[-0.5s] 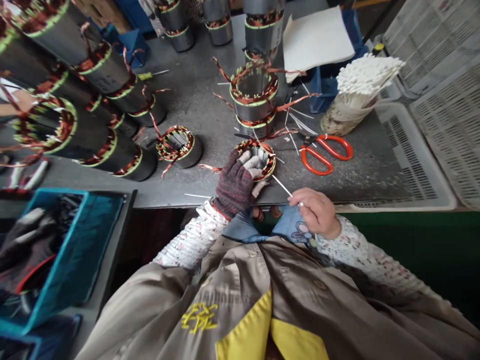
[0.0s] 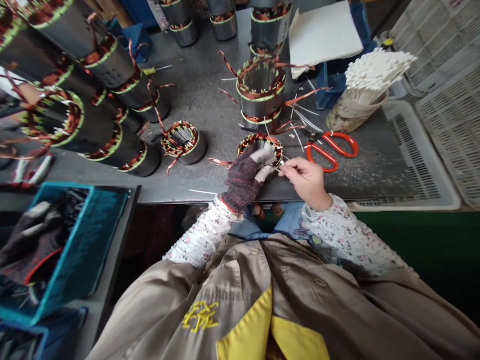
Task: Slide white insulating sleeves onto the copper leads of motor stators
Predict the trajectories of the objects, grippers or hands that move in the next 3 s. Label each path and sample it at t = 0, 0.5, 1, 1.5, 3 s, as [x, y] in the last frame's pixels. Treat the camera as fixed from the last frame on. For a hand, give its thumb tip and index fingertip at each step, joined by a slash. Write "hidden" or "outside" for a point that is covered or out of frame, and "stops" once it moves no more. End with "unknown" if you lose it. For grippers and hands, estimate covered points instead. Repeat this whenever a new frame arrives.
motor stator with copper windings: [261, 156] [261, 155] [260, 155] [273, 159] [260, 161]
left hand: [270, 165]/[274, 149] [274, 171]/[278, 164] [272, 172]/[270, 171] [265, 179]/[275, 166] [276, 176]/[270, 173]
right hand: [279, 165]/[279, 173] [275, 168]/[281, 175] [301, 176]/[298, 192] [286, 156]/[287, 160] [397, 99]/[398, 97]

